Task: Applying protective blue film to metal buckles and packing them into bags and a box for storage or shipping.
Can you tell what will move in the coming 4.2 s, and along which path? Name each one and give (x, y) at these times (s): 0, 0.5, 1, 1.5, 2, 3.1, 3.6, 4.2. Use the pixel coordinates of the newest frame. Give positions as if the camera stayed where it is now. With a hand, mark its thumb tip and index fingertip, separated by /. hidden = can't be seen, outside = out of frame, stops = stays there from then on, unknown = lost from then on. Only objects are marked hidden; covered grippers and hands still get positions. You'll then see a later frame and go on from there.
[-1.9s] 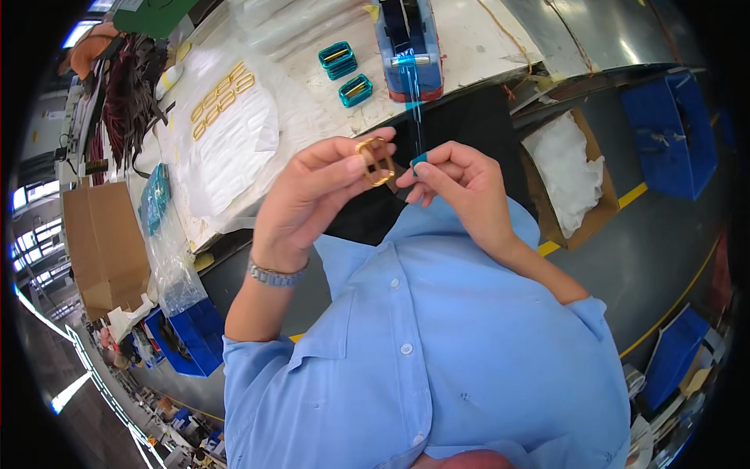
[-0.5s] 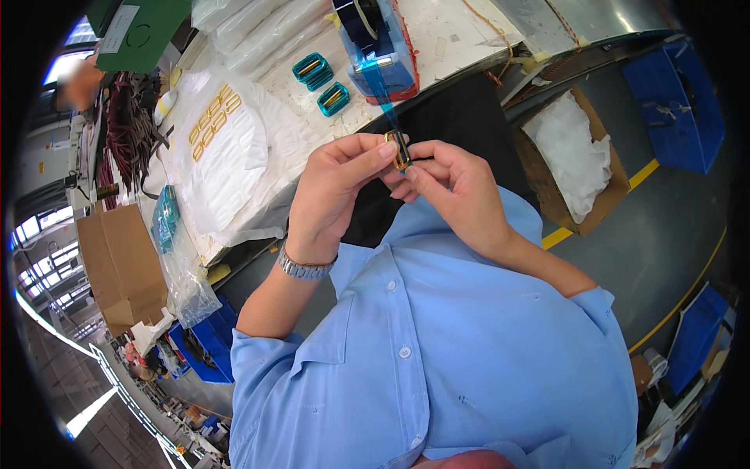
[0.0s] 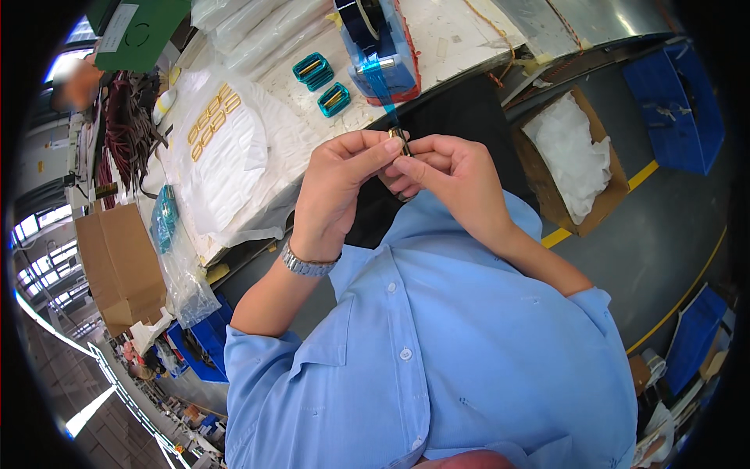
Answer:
gold metal buckle: (400, 143) (404, 145) (404, 147) (400, 140) (396, 128) (384, 102) (377, 122) (381, 112)
blue film strip: (391, 116) (394, 116) (392, 115) (389, 110) (393, 106) (380, 89) (375, 100) (379, 98)
left hand: (393, 140)/(400, 140) (375, 136)/(380, 133) (395, 142)/(403, 146) (389, 139)/(399, 149) (390, 126)/(397, 127) (382, 101)/(386, 115) (368, 112)/(365, 135) (377, 95)/(367, 116)
right hand: (402, 161)/(397, 156) (411, 161)/(403, 149) (408, 167)/(398, 160) (407, 172)/(409, 156) (395, 153)/(389, 105) (389, 105)/(377, 98) (375, 142)/(370, 133) (378, 130)/(377, 100)

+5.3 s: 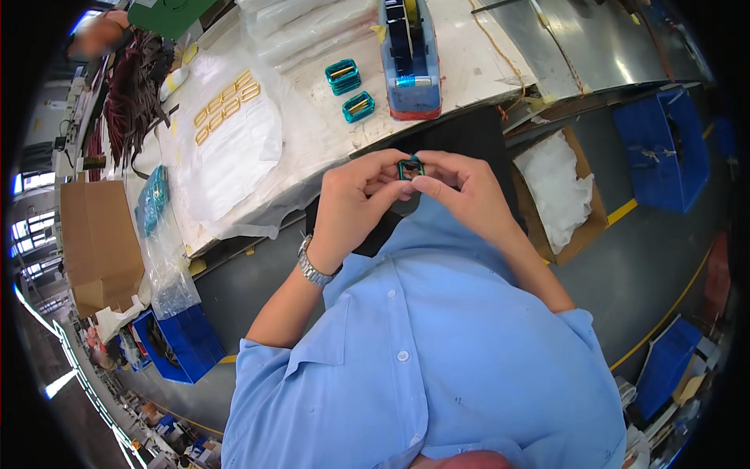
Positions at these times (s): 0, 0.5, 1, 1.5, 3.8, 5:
gold metal buckle: (410, 170) (390, 183) (395, 180) (374, 137) (360, 104) (360, 104)
gold metal buckle: (248, 93) (248, 93) (248, 93) (248, 93) (236, 91) (415, 128)
left hand: (406, 184)/(407, 156) (385, 188)/(385, 166) (388, 190)/(385, 165) (371, 154)/(359, 131) (229, 85)/(232, 88) (403, 119)/(404, 126)
right hand: (420, 177)/(416, 158) (404, 184)/(395, 167) (407, 166)/(396, 176) (415, 145)/(401, 155) (426, 138)/(422, 141) (425, 147)/(408, 133)

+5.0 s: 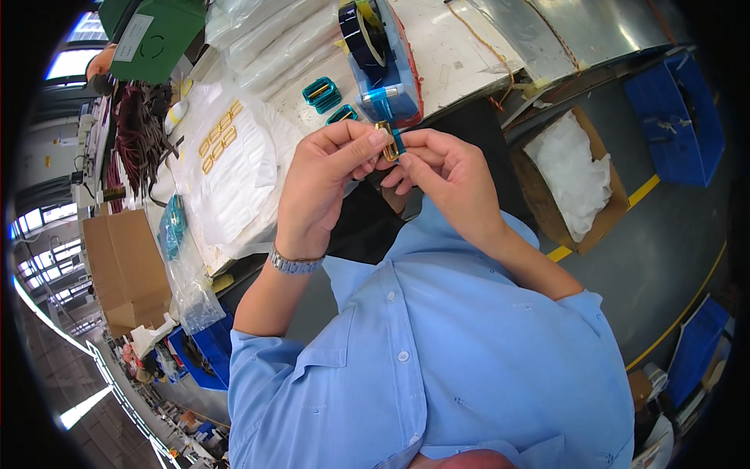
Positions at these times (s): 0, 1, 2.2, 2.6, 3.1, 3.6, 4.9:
gold metal buckle: (388, 141) (396, 140) (397, 136) (394, 129) (394, 126) (391, 141) (382, 129)
blue film strip: (393, 129) (391, 120) (390, 114) (389, 112) (386, 111) (384, 122) (379, 113)
left hand: (376, 134)/(381, 139) (385, 134)/(395, 131) (390, 137)/(395, 133) (387, 135)/(389, 142) (388, 150)/(380, 134) (387, 167)/(384, 158) (372, 119)/(369, 139)
right hand: (405, 157)/(388, 144) (398, 155)/(393, 147) (391, 163)/(381, 118) (388, 153)/(381, 123) (389, 141)/(380, 126) (385, 161)/(381, 148) (381, 152)/(374, 123)

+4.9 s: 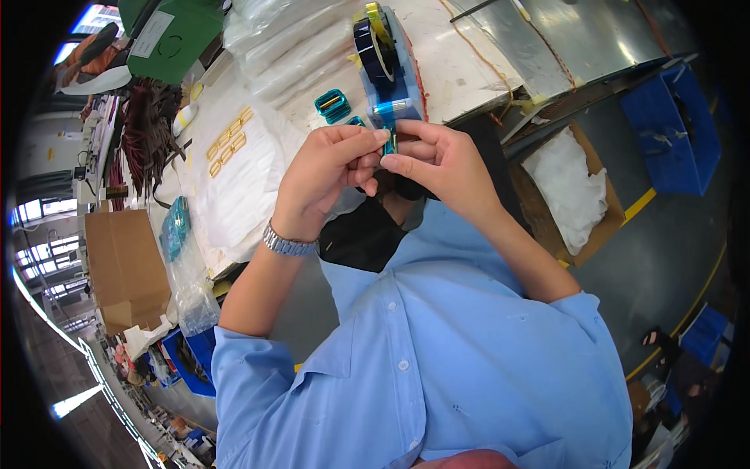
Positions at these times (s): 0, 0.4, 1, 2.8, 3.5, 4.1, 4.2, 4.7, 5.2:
gold metal buckle: (389, 141) (386, 134) (397, 184) (348, 127) stops
blue film strip: hidden hidden hidden hidden hidden (397, 99) (401, 98) (417, 151) (415, 163)
left hand: (381, 131)/(377, 150) (380, 121)/(372, 137) (389, 168)/(387, 188) (353, 141)/(342, 120) (356, 143)/(342, 114) (348, 145)/(332, 126) (344, 146)/(328, 129) (325, 172)/(316, 158) (291, 170)/(288, 160)
right hand: (389, 162)/(383, 135) (382, 147)/(383, 135) (398, 198)/(391, 161) (391, 174)/(375, 170) (454, 133)/(434, 121) (391, 90)/(406, 103) (392, 87)/(404, 97) (422, 171)/(424, 183) (417, 184)/(420, 192)

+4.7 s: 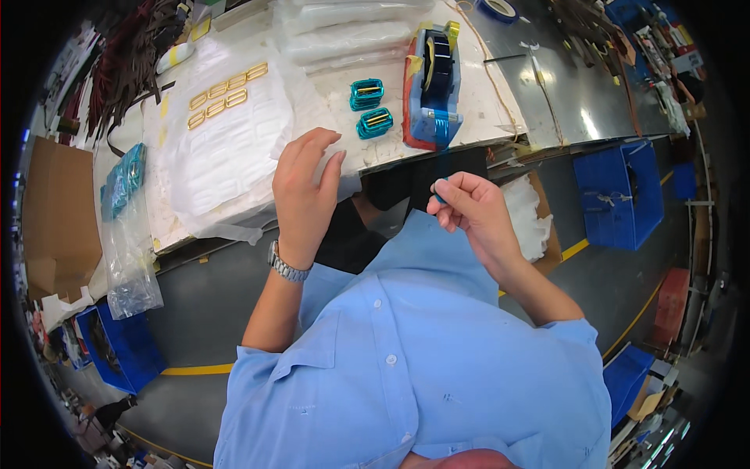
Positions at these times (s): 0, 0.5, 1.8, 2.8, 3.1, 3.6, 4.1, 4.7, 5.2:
gold metal buckle: (236, 98) (236, 98) (362, 165) (418, 198) (420, 194) (422, 197) (417, 191) (419, 173) (426, 167)
blue film strip: (442, 162) (424, 172) (422, 179) (422, 167) (424, 166) (424, 167) (421, 160) (422, 151) (430, 147)
left hand: (338, 157)/(334, 139) (304, 143)/(303, 132) (342, 150)/(347, 157) (420, 193)/(417, 196) (424, 191)/(421, 197) (417, 187)/(421, 188) (412, 181)/(415, 189) (413, 171)/(415, 175) (419, 184)/(424, 174)
right hand: (442, 181)/(439, 192) (422, 192)/(422, 200) (422, 208)/(408, 206) (425, 217)/(407, 199) (418, 212)/(406, 197) (425, 210)/(411, 200) (419, 220)/(412, 208) (418, 195)/(417, 152) (424, 183)/(416, 159)

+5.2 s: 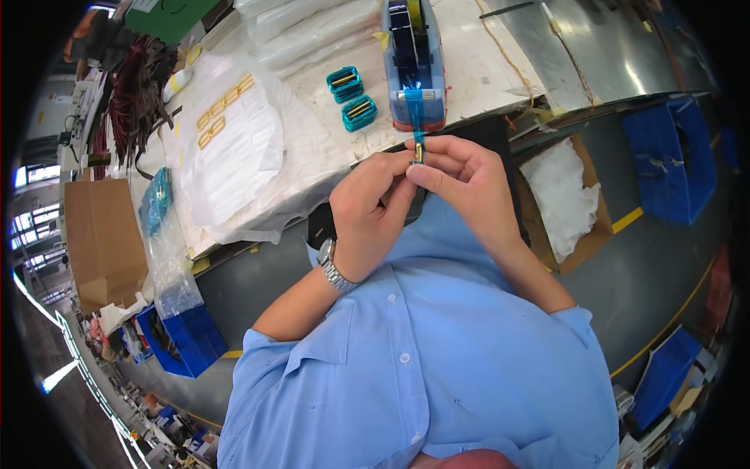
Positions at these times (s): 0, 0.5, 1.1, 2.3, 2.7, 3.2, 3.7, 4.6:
gold metal buckle: (418, 154) (416, 139) (417, 137) (418, 123) (429, 159) (396, 193) (354, 115) (358, 109)
blue film strip: (417, 131) (413, 122) (411, 115) hidden hidden hidden hidden hidden
left hand: (411, 174)/(412, 163) (416, 131)/(414, 146) (403, 125)/(397, 149) (403, 147)/(411, 116) (421, 186)/(426, 159) (389, 203)/(392, 174) (359, 132)/(347, 109) (362, 125)/(351, 101)
right hand: (414, 173)/(407, 146) (422, 151)/(409, 144) (413, 156)/(404, 131) (410, 130)/(404, 125) (427, 173)/(426, 169) (409, 182)/(402, 188) (411, 163)/(394, 165) (481, 92)/(463, 90)

